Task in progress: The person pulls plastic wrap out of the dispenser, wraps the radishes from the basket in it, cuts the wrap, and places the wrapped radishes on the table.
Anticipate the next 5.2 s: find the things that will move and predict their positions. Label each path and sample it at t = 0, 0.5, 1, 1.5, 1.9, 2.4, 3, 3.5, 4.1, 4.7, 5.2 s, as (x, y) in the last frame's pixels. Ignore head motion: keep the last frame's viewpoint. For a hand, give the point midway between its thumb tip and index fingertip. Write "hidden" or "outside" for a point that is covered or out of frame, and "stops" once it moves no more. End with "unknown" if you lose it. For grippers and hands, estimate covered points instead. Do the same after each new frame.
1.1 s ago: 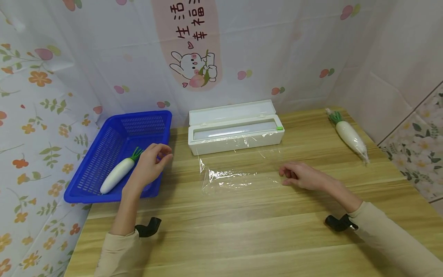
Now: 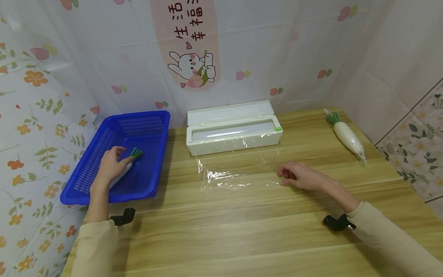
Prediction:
white radish with green top: (122, 171) (118, 172) (120, 172) (122, 164) (125, 157) (137, 145) (160, 142) (181, 146) (212, 153) (240, 162) (242, 162)
left hand: (129, 154) (122, 164) (124, 172) (126, 164) (129, 155) (139, 143) (163, 140) (185, 145) (217, 154) (246, 163) (249, 163)

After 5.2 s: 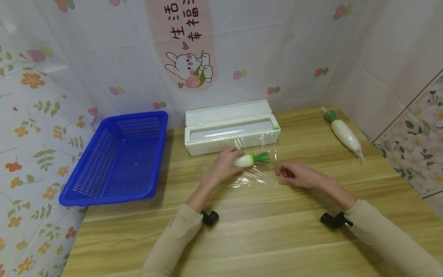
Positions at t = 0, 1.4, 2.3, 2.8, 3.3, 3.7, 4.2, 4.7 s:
clear plastic wrap sheet: (244, 172) (241, 170) (240, 170) (239, 170) (239, 170) (238, 170) (238, 170) (238, 166)
left hand: (247, 162) (242, 159) (237, 160) (228, 162) (213, 171) (207, 190) (203, 189) (200, 177)
right hand: (281, 180) (279, 177) (281, 180) (283, 180) (284, 179) (283, 179) (283, 177) (284, 169)

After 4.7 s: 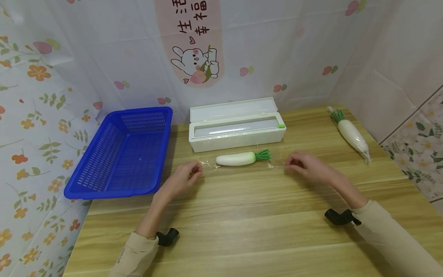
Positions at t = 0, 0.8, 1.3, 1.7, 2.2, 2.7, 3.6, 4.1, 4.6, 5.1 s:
clear plastic wrap sheet: (242, 164) (241, 156) (243, 154) (241, 152) (239, 149) stops
left hand: (204, 174) (203, 156) (204, 152) (205, 152) (206, 153) (206, 153) (201, 149) (211, 141) (223, 138) (238, 136)
right hand: (290, 168) (287, 150) (284, 144) (282, 143) (280, 144) (279, 146) (284, 139) (292, 124) (279, 126) (277, 126)

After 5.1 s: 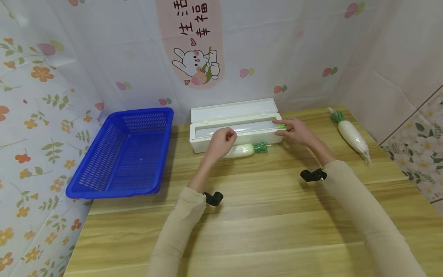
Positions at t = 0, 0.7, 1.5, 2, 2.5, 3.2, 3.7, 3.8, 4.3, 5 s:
green slide cutter of the wrap dispenser: (282, 126) (282, 126) (282, 127) hidden hidden hidden (265, 129) (264, 130) (255, 130) (238, 133)
left hand: (239, 136) (271, 131) (285, 126) (281, 126) (279, 128) (278, 128) (264, 131) (264, 131) (256, 131) (239, 132)

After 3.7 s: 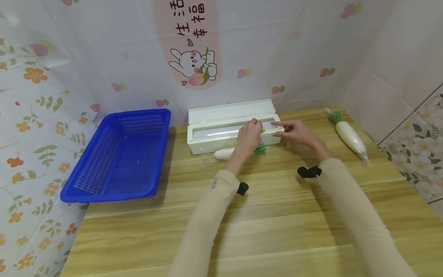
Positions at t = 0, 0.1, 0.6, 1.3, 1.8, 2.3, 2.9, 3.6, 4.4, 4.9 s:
green slide cutter of the wrap dispenser: (263, 130) (262, 131) (253, 131) (236, 134) (224, 136) (212, 137) (199, 138) (195, 139) stops
left hand: (262, 132) (262, 132) (254, 132) (237, 134) (224, 135) (213, 137) (200, 137) (195, 139) (190, 139) (190, 141)

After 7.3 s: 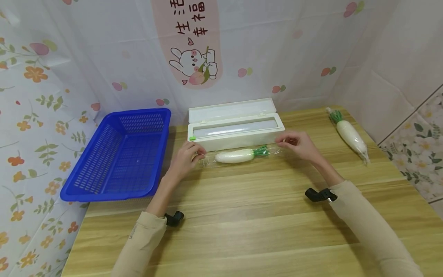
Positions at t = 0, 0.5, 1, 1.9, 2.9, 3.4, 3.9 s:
left hand: (206, 155) (209, 167) (211, 165) (223, 153) (217, 161) (215, 161) (213, 155)
right hand: (281, 144) (280, 153) (275, 155) (261, 148) (261, 151) (269, 143) (279, 135)

